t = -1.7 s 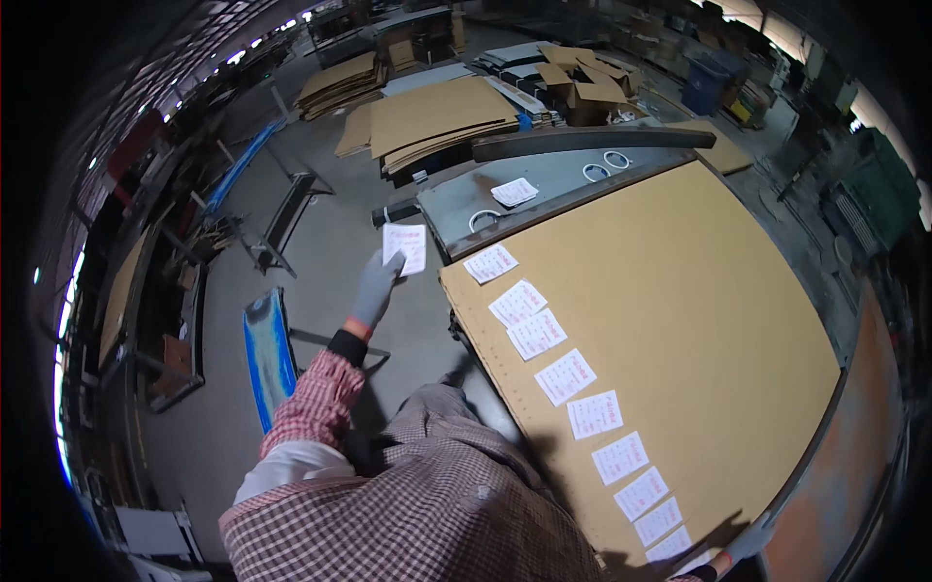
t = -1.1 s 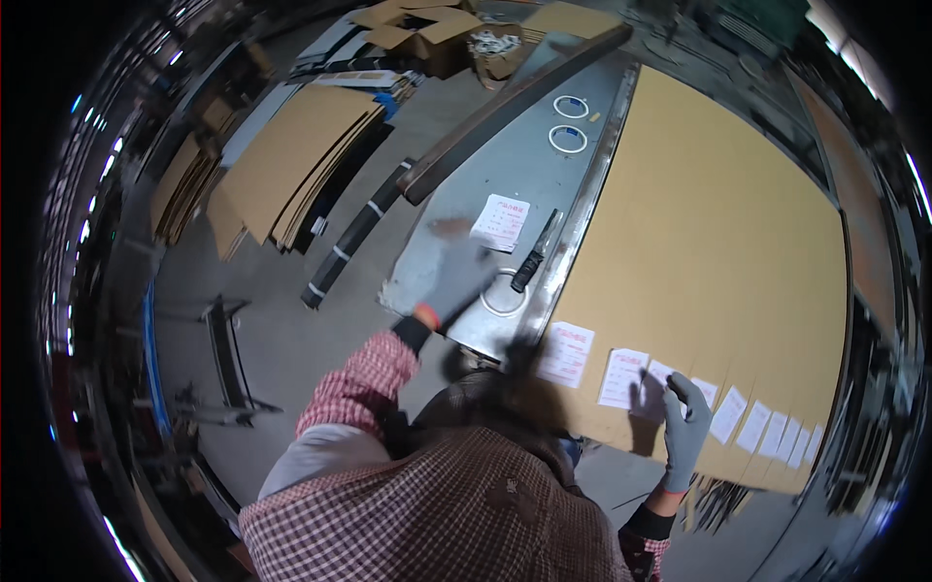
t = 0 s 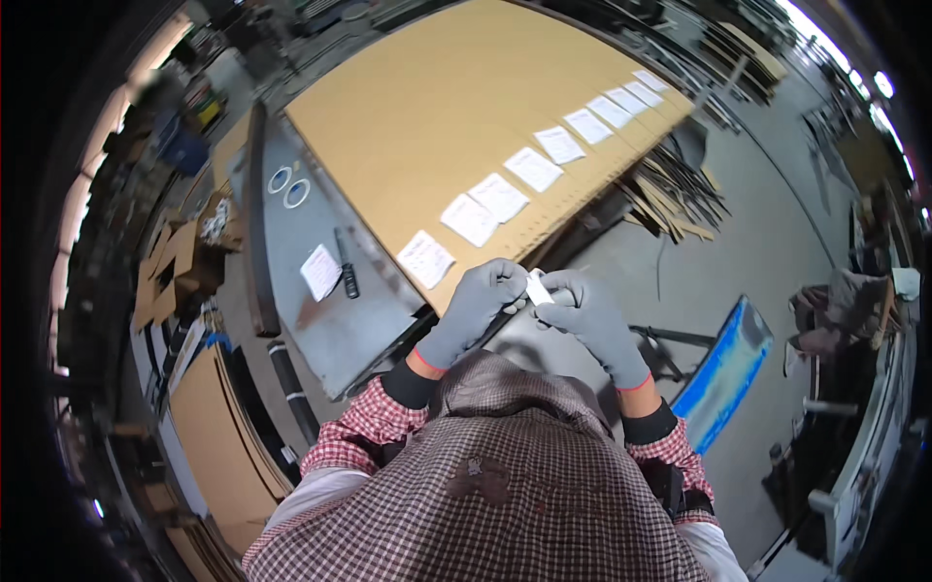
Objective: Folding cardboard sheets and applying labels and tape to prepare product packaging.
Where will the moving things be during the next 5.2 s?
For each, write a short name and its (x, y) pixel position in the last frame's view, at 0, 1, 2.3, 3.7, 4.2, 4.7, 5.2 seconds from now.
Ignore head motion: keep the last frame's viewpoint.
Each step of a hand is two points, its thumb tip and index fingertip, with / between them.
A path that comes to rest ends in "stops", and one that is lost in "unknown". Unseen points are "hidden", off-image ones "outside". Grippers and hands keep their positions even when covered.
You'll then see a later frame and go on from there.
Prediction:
white tape roll: (536, 288) hidden (524, 339) (459, 391) (501, 358) (541, 325) (539, 310)
blue-topped metal stand: (721, 378) (650, 347) (524, 420) stops
bundle of long cardboard strips: (361, 194) (361, 194) (386, 233) (425, 264) (425, 274) (414, 258) (426, 259)
white label with red print: (425, 259) (425, 259) (436, 282) (490, 327) (488, 330) (484, 318) (496, 324)
left hand: (521, 287)/(525, 285) (436, 315)/(446, 332) (487, 339)/(497, 329) (461, 386)/(460, 362) (512, 364)/(516, 357) (532, 340)/(526, 335) (547, 343)/(529, 332)
right hand: (542, 310)/(540, 289) (684, 369)/(674, 369) (509, 313)/(506, 317) (538, 319)/(535, 317) (505, 347)/(530, 295) (527, 331)/(541, 289) (546, 318)/(546, 319)

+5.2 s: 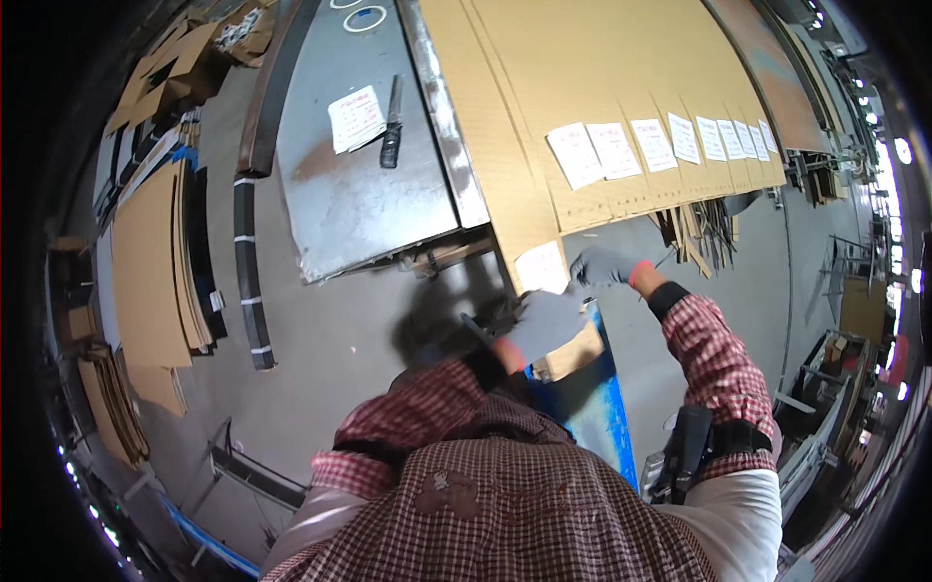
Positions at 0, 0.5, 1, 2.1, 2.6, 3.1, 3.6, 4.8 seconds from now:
white tape roll: (578, 272) (583, 268) hidden (501, 330) (584, 289) (584, 308) (538, 359) (571, 297)
bundle of long cardboard strips: (505, 163) (514, 172) (534, 254) (537, 265) (537, 259) (539, 268) (561, 372) (568, 367)
white label with red print: (542, 269) (548, 279) (582, 453) hidden (588, 444) (592, 466) hidden hidden
left hand: (580, 313)/(564, 292) (539, 289)/(509, 259) (536, 312)/(490, 261) (495, 345)/(501, 330) (572, 326)/(570, 290) (534, 331)/(509, 289) (517, 368)/(519, 322) (569, 315)/(568, 288)
right hand: (582, 284)/(579, 283) (579, 269)/(580, 267) (605, 298)/(588, 284) (529, 331)/(573, 285) (589, 292)/(587, 283) (585, 311)/(588, 308) (567, 352)/(541, 342) (560, 317)/(573, 300)

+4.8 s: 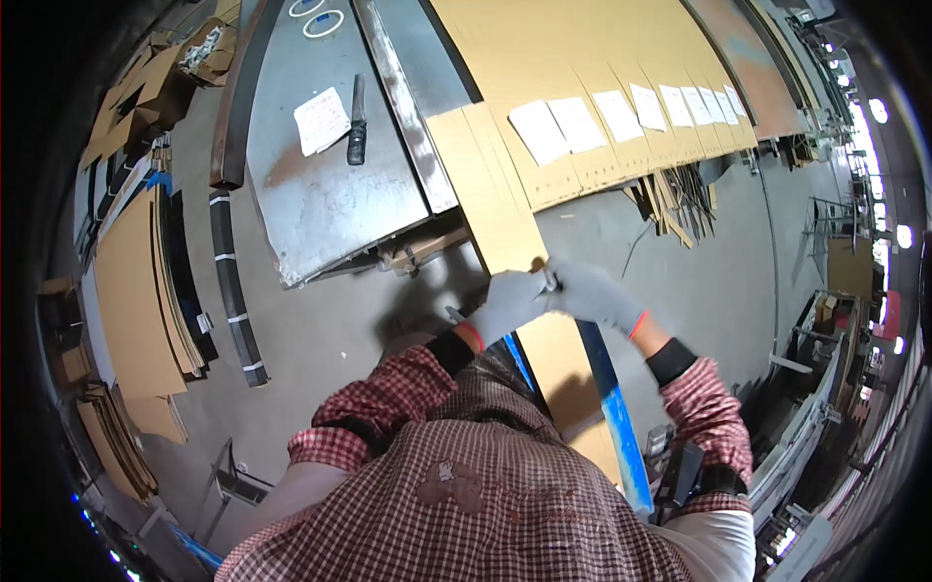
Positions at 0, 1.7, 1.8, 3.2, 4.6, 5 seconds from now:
white tape roll: (549, 278) (569, 238) (581, 239) (592, 322) (521, 108) (620, 274)
blue-topped metal stand: (619, 422) (619, 422) (619, 422) (619, 422) (619, 422) (596, 355)
bundle of long cardboard strips: (553, 349) (579, 390) (579, 388) (562, 368) (413, 18) (417, 30)
left hand: (550, 297)/(547, 271) (513, 314)/(509, 316) (515, 311)/(512, 314) (453, 210)/(436, 197) (424, 202)/(395, 170) (430, 197)/(416, 188)
right hand: (540, 299)/(552, 281) (547, 270)/(551, 256) (550, 263)/(566, 240) (532, 349)/(570, 303) (448, 154)/(486, 113) (599, 277)/(607, 265)

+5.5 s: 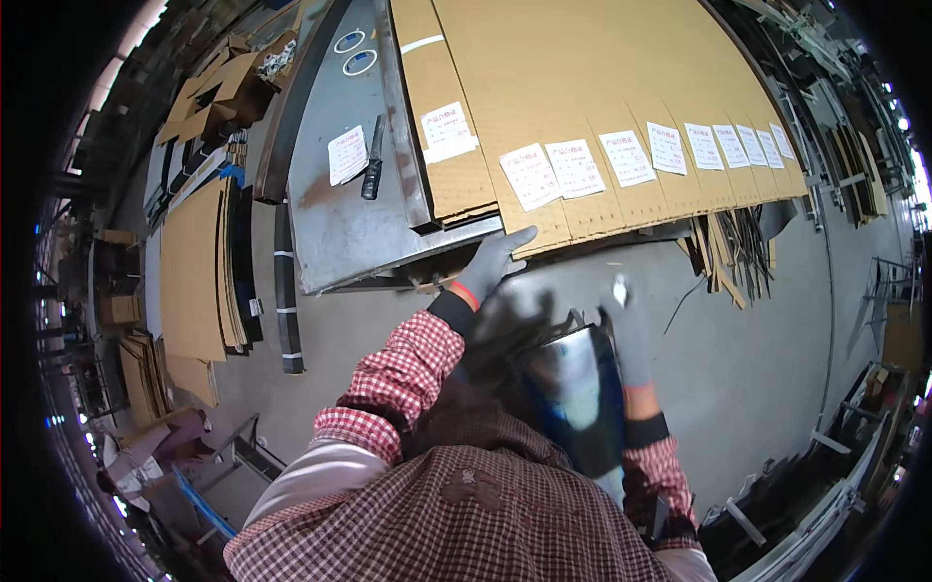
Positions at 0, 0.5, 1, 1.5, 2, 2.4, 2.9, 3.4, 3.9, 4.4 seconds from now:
white tape roll: (622, 290) (563, 268) (600, 337) (589, 308) (641, 307) (636, 339) (615, 343) (595, 347) (576, 350) (584, 318)
bundle of long cardboard strips: (489, 84) (490, 85) (501, 131) (508, 182) (505, 183) (504, 192) (537, 161) (537, 161) (508, 200) (521, 196)
white label with red print: (530, 176) (532, 178) (557, 245) (556, 316) (567, 305) (562, 326) (565, 318) (565, 318) (559, 309) (557, 295)
left hand: (527, 230)/(535, 231) (530, 234)/(538, 233) (558, 311)/(569, 308) (573, 381)/(554, 372) (573, 356)/(568, 325) (536, 355)/(565, 312) (545, 385)/(548, 328) (525, 341)/(528, 335) (554, 347)/(561, 338) (586, 339)/(583, 311)
right hand: (597, 294)/(604, 295) (578, 224)/(564, 231) (592, 312)/(588, 309) (568, 341)/(559, 322) (631, 312)/(642, 283) (629, 352)/(630, 324) (540, 379)/(520, 367) (592, 307)/(590, 302) (544, 354)/(581, 301) (581, 332)/(588, 326)

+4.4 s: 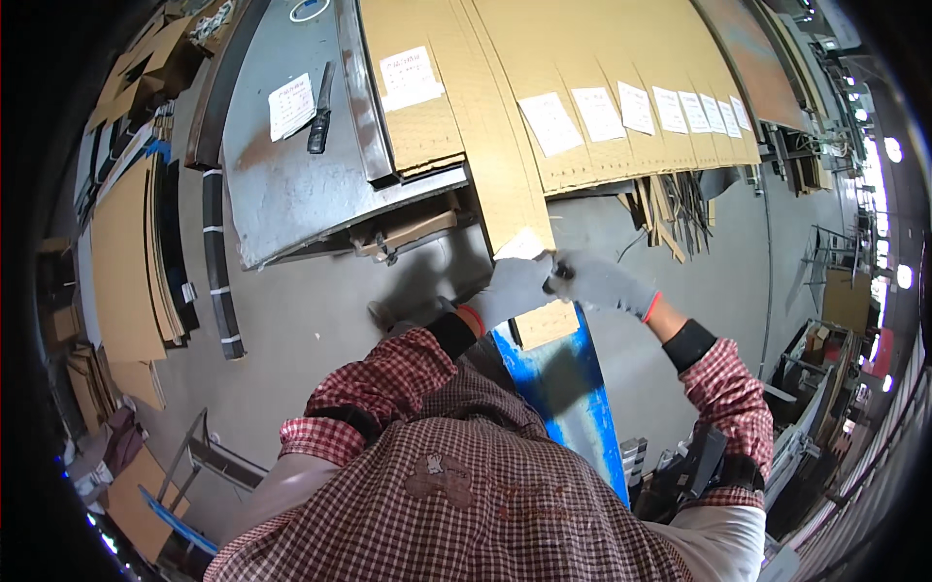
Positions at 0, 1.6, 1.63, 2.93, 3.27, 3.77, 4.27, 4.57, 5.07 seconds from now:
white tape roll: (555, 272) hidden hidden (564, 261) (528, 317) (549, 318) (567, 319) (551, 286) hidden
bundle of long cardboard strips: (495, 145) (525, 239) (525, 239) (524, 241) (551, 353) (552, 340) (547, 354) (548, 351) (545, 331)
white label with red print: (521, 250) (567, 416) (567, 416) (570, 415) hidden hidden hidden hidden hidden
left hand: (553, 294)/(548, 265) (503, 303)/(504, 300) (503, 301)/(505, 299) (521, 270)/(483, 230) (523, 328)/(506, 279) (499, 304)/(505, 299) (533, 308)/(543, 294) (550, 299)/(545, 283) (535, 245)/(517, 228)
right hand: (554, 287)/(558, 281) (542, 262)/(538, 246) (543, 257)/(540, 238) (565, 254)/(561, 251) (551, 325)/(527, 313) (541, 264)/(538, 256) (522, 303)/(558, 258) (553, 294)/(555, 281) (572, 241)/(570, 236)

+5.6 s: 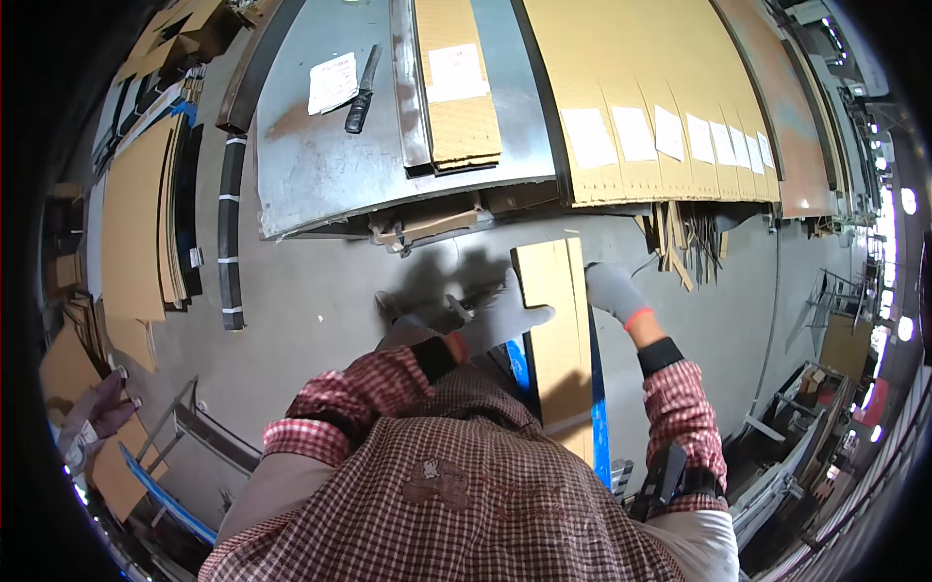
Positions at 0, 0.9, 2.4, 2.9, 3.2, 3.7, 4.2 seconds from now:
white tape roll: hidden (594, 257) (636, 284) (591, 271) hidden hidden hidden
bundle of long cardboard strips: (565, 400) (566, 413) (557, 395) (553, 383) (511, 169) outside outside
white label with red print: hidden hidden hidden hidden hidden (494, 128) (463, 89)
left hand: (540, 307)/(515, 264) (513, 316)/(511, 320) (580, 291)/(581, 277) (526, 265)/(525, 258) outside (335, 215)/(350, 204) (380, 226)/(380, 214)
right hand: (591, 278)/(582, 273) (561, 270)/(572, 256) (602, 269)/(606, 272) (575, 279)/(585, 272) (557, 462)/(564, 416) (504, 34)/(504, 38) (462, 16)/(497, 20)

